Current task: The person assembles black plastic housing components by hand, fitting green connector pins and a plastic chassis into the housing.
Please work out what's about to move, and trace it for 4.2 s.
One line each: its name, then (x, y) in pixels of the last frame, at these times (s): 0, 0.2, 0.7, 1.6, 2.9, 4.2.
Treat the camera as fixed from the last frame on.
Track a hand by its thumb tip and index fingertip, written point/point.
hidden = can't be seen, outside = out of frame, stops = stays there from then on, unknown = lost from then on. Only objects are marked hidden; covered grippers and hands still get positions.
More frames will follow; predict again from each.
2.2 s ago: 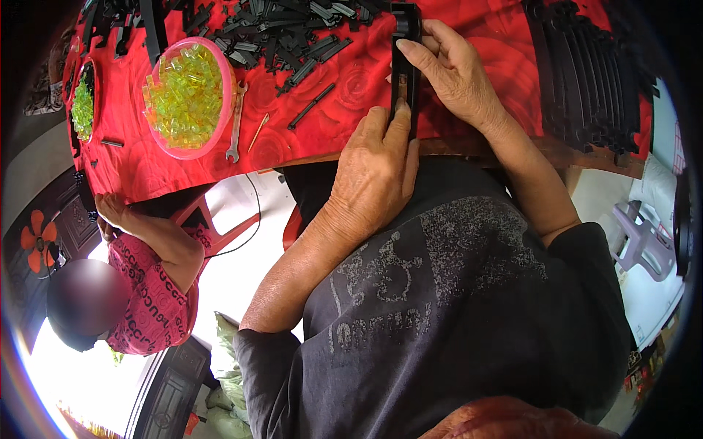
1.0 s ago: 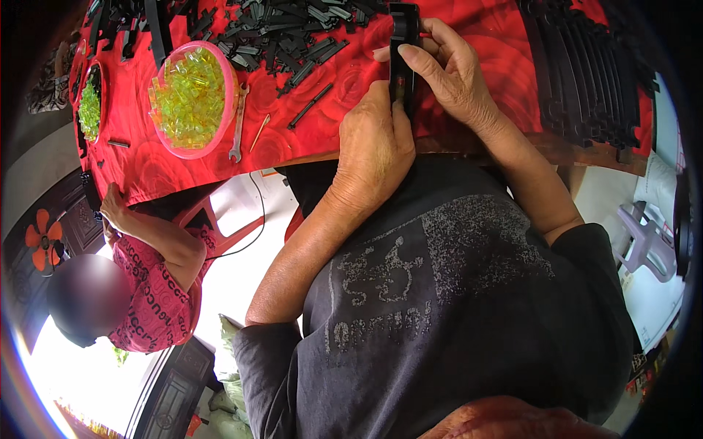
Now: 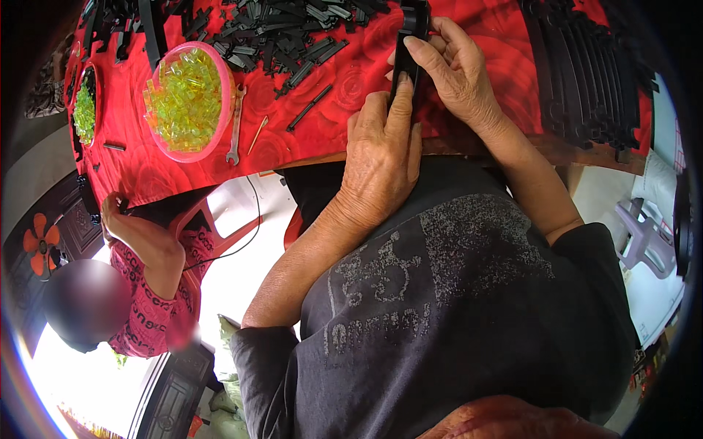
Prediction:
long black plastic housing: (405, 70) (406, 70) (410, 72) (415, 78) (417, 84) (421, 89)
left hand: (413, 129)/(405, 77) (412, 129)/(407, 78) (414, 132)/(408, 85) (416, 140)/(410, 108) (421, 144)/(396, 101) (419, 147)/(397, 103)
right hand: (412, 43)/(407, 36) (413, 44)/(409, 37) (415, 42)/(410, 32) (423, 42)/(412, 31) (418, 107)/(411, 74) (425, 86)/(433, 32)

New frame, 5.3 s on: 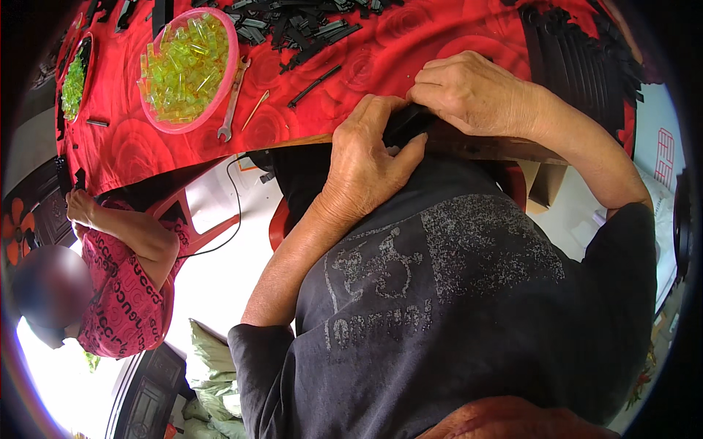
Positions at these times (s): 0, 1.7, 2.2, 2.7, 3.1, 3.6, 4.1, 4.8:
long black plastic housing: (417, 114) (420, 87) (415, 72) (411, 69) stops
small flat black plastic strip: hidden hidden (308, 51) (308, 51) (306, 51) (352, 52) (382, 70) (391, 76)
left hand: (417, 139)/(402, 106) (398, 120)/(375, 100) (405, 112)/(383, 95) (303, 64)/(298, 58) (301, 60)/(295, 58) (339, 59)/(342, 65) (371, 81)/(370, 75) (377, 84)/(381, 70)
right hand: (431, 102)/(430, 98) (499, 48)/(495, 13) (444, 49)/(421, 44) (437, 42)/(419, 40) (436, 41)/(417, 40) (430, 42)/(415, 39) (425, 50)/(415, 39) (441, 42)/(413, 39)

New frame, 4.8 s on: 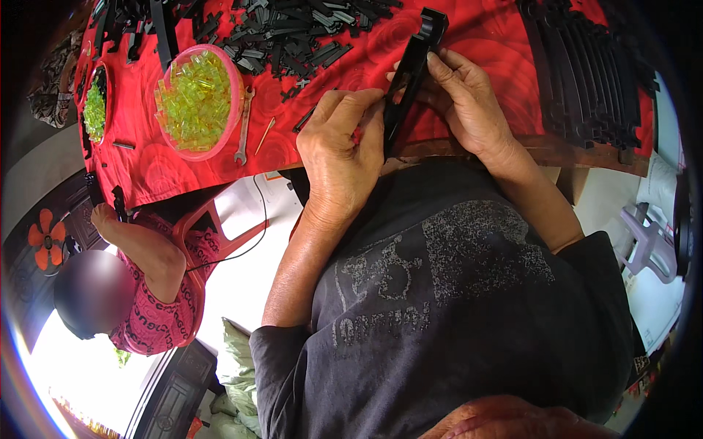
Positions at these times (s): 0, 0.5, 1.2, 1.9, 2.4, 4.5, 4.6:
long black plastic housing: (404, 88) (406, 86) (418, 92) (429, 121) (425, 139) (402, 119) (402, 119)
left hand: (374, 107)/(376, 92) (380, 102)/(385, 88) (388, 136)/(382, 131) (385, 145)/(381, 138) (380, 150)/(379, 144) (381, 116)/(375, 116) (381, 115)/(375, 116)
right hand: (434, 55)/(408, 54) (435, 57)/(408, 56) (449, 56)/(415, 52) (504, 65)/(465, 75) (504, 116)/(448, 108) (436, 105)/(416, 98) (434, 107)/(415, 99)

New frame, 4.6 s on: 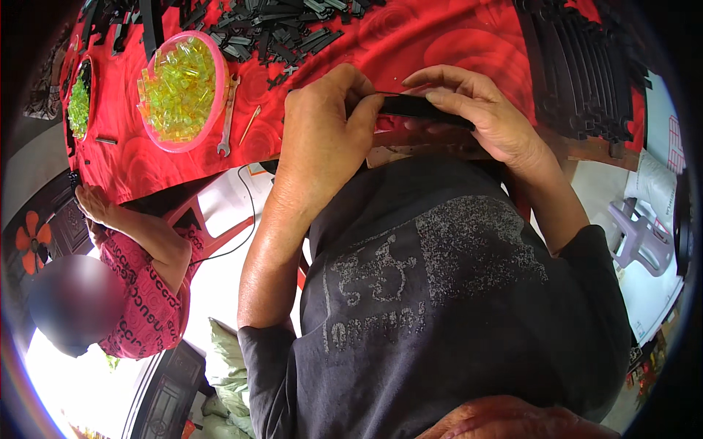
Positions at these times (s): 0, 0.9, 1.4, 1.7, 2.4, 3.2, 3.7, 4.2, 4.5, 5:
long black plastic housing: (395, 105) (389, 104) (388, 103) (388, 102) (384, 107) (379, 104) (370, 98) (370, 89) (371, 88) (384, 97)
left hand: (374, 101)/(367, 101) (363, 99)/(357, 101) (365, 98)/(362, 99) (366, 97)/(360, 99) (369, 98)/(359, 98) (368, 97)/(357, 98) (352, 96)/(343, 95) (338, 89)/(330, 90) (339, 89)/(332, 92) (372, 93)/(365, 93)
right hand: (429, 93)/(408, 86) (423, 94)/(404, 82) (421, 90)/(402, 81) (421, 92)/(401, 81) (419, 101)/(396, 89) (390, 104)/(391, 100) (400, 105)/(395, 100) (411, 96)/(400, 86) (415, 97)/(401, 84) (413, 100)/(395, 88)

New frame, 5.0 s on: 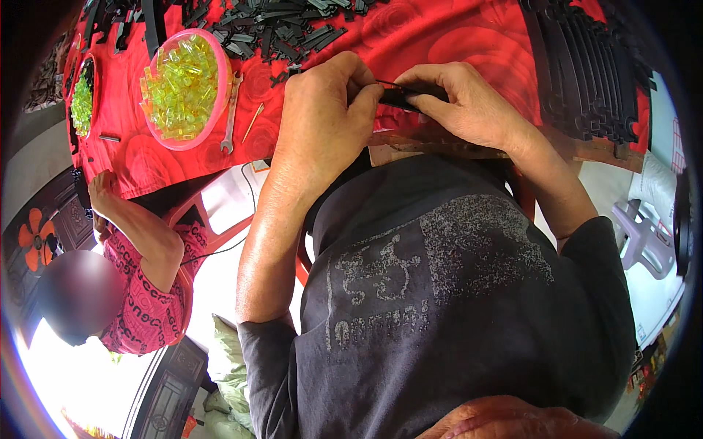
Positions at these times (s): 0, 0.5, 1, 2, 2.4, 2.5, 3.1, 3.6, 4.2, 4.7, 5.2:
long black plastic housing: (387, 95) (386, 96) (386, 96) (384, 97) (384, 98) (385, 98) (381, 95) (373, 92) stops
left hand: (374, 91)/(367, 91) (373, 92)/(366, 92) (374, 90)/(365, 90) (372, 88)/(363, 88) (373, 89)/(364, 87) (373, 90)/(364, 90) (367, 87)/(354, 79) (380, 127)/(368, 94) (381, 125)/(366, 93) (369, 115)/(366, 106) (362, 121)/(368, 107)

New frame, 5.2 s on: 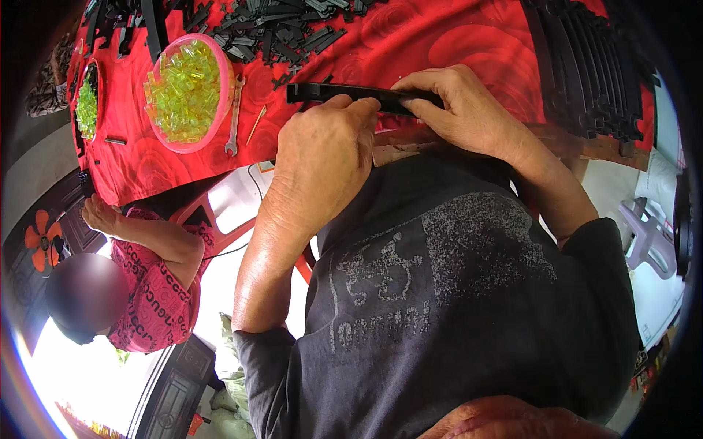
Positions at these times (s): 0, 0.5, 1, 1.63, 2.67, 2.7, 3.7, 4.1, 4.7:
long black plastic housing: (371, 94) (371, 95) (374, 97) (378, 105) (428, 108) (430, 107) (439, 100) stops
left hand: (363, 123)/(370, 108) (358, 122)/(360, 104) (353, 97)/(345, 81) (358, 100)/(348, 85) (402, 120)/(386, 124) (404, 120)/(388, 124) (424, 113)/(427, 124) (432, 97)/(431, 111) (431, 103)/(443, 117)
right hand: (408, 102)/(395, 93) (407, 101)/(397, 92) (411, 100)/(396, 89) (409, 102)/(396, 92) (451, 83)/(423, 56) (456, 68)/(429, 33) (478, 41)/(449, 22) (471, 38)/(445, 24) (468, 50)/(452, 35)

